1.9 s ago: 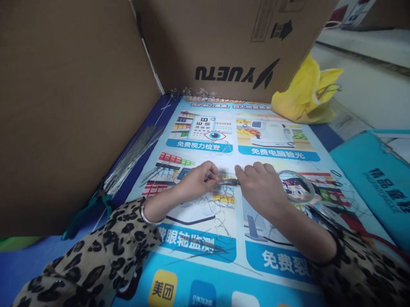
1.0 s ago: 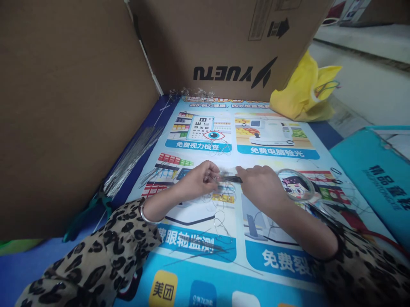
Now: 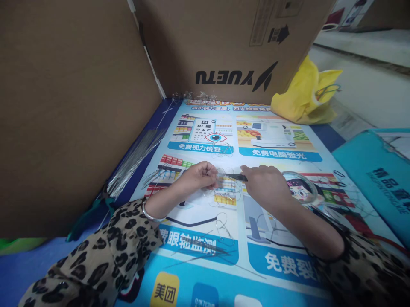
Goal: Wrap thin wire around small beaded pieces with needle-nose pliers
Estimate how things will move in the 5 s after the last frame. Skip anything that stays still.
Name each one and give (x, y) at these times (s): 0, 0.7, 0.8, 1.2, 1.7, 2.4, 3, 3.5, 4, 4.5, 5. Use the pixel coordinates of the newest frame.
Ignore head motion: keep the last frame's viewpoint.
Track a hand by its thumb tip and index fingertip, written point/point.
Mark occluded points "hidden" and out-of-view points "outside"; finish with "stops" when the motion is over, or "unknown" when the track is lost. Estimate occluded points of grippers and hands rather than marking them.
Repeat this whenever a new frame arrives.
needle-nose pliers: (242, 177) (242, 177) (242, 177) (245, 174) (245, 173) (242, 172) (238, 171) (234, 170) (237, 170) stops
left hand: (219, 179)/(216, 174) (219, 181)/(215, 173) (219, 182)/(215, 174) (219, 177)/(212, 171) (214, 180)/(213, 175) (212, 171)/(211, 174) (203, 164)/(203, 165) (197, 185)/(194, 182) (193, 184)/(194, 182) (193, 185)/(195, 188) (202, 189)/(203, 193)
right hand: (251, 178)/(246, 174) (249, 176)/(243, 170) (249, 177)/(243, 171) (248, 173)/(242, 165) (250, 173)/(244, 169) (245, 175)/(240, 166) (244, 173)/(238, 165) stops

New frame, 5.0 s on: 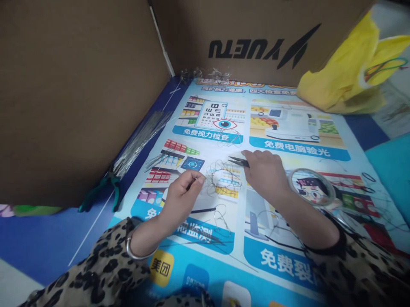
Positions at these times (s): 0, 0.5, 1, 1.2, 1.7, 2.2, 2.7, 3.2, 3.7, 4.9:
needle-nose pliers: (244, 163) (245, 163) (245, 164) (244, 163) (256, 136) (338, 75) (238, 220) (232, 212) (232, 222) (235, 208)
small beaded wire piece: hidden hidden hidden hidden hidden hidden hidden (202, 216) (206, 213) (208, 206)
left hand: (202, 179)/(203, 183) (199, 179)/(201, 182) (194, 177)/(197, 179) (197, 180)/(200, 182) (199, 187)/(201, 186) (202, 200)/(206, 198) (173, 174)/(175, 173) (194, 220)/(188, 222) (191, 228)/(197, 228) (194, 213)/(196, 212)
right hand: (248, 165)/(243, 154) (248, 165)/(243, 154) (247, 165)/(243, 154) (247, 165)/(242, 154) (244, 142)/(242, 144) (297, 77)/(277, 100) (232, 232)/(237, 233) (227, 219)/(236, 219) (225, 230)/(228, 226) (222, 211)/(225, 212)

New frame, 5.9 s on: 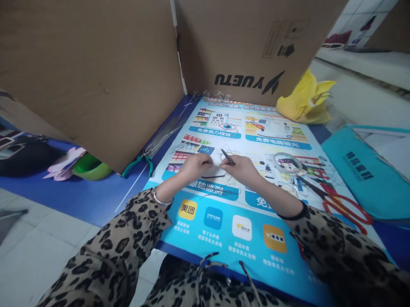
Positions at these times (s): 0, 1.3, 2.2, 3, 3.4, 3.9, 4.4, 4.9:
needle-nose pliers: (229, 159) (240, 156) (239, 159) (239, 157) (237, 159) (233, 160) (230, 160) (229, 160)
left hand: (210, 165)/(212, 167) (224, 167)/(219, 166) (224, 169)/(221, 167) (224, 172)/(221, 169) (223, 170)/(220, 170) (218, 168)/(218, 171) (216, 165)/(215, 169) (216, 166)/(214, 169)

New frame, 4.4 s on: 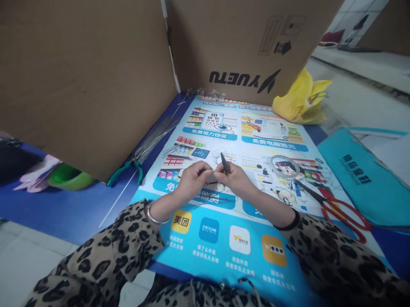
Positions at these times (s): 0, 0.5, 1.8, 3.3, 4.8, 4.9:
needle-nose pliers: (225, 165) (225, 166) (230, 168) (226, 168) (243, 161) (243, 161)
small beaded wire piece: (213, 173) (212, 173) (215, 174) (213, 173) (227, 159) (227, 159)
left hand: (211, 172)/(210, 175) (211, 172)/(209, 175) (212, 171)/(210, 174) (212, 169)/(209, 173) (223, 161)/(225, 163) (223, 162)/(225, 163)
right hand: (214, 174)/(217, 173) (213, 175)/(217, 173) (216, 177)/(219, 175) (214, 177)/(218, 177) (230, 161)/(229, 165) (230, 160)/(230, 165)

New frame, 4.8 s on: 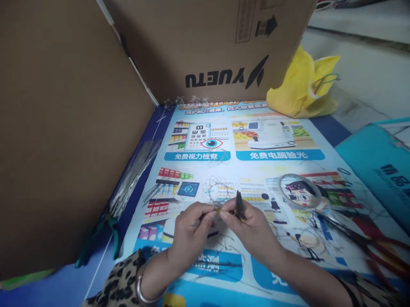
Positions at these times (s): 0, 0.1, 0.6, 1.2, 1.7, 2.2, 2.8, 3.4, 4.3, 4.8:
needle-nose pliers: (240, 209) (240, 207) (242, 215) (241, 214) (239, 212) (240, 205) (238, 191) (234, 197) stops
small beaded wire piece: (218, 208) (219, 207) (220, 212) (218, 212) (217, 213) (216, 207) (221, 188) (218, 196) (219, 194) (226, 194)
left hand: (213, 213)/(216, 213) (213, 213)/(217, 213) (214, 216)/(218, 215) (213, 216)/(216, 217) (214, 215)/(213, 220) (207, 208)/(209, 206) (209, 172)/(204, 177) (213, 183)/(210, 188) (215, 184)/(211, 188) (216, 193)/(221, 196)
right hand: (223, 212)/(223, 216) (223, 210)/(225, 215) (224, 215)/(227, 221) (222, 217)/(226, 222) (219, 217)/(224, 220) (224, 209)/(225, 211) (239, 189)/(238, 186) (237, 191)/(236, 186) (238, 191)/(237, 188) (238, 198)/(236, 200)

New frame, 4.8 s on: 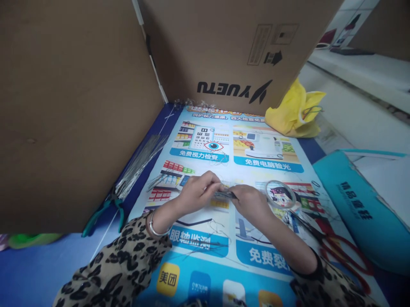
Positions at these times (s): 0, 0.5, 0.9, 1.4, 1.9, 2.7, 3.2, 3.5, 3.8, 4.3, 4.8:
needle-nose pliers: (231, 194) (233, 191) (227, 196) (224, 198) (225, 198) (228, 195) (235, 187) (234, 189) (237, 183) stops
left hand: (218, 185)/(221, 188) (215, 176)/(218, 181) (213, 178)/(214, 182) (216, 183)/(218, 189) (215, 184)/(218, 190) (216, 189)/(220, 188) (212, 180)/(215, 180) (217, 185)/(221, 182) (211, 176)/(211, 169) (213, 178)/(213, 181) (217, 178)/(213, 182)
right hand: (232, 194)/(230, 196) (235, 190)/(234, 193) (233, 190)/(230, 186) (230, 191)/(226, 189) (229, 191)/(227, 189) (234, 197)/(230, 197) (236, 188)/(234, 185) (237, 189)/(234, 188) (241, 187)/(238, 182) stops

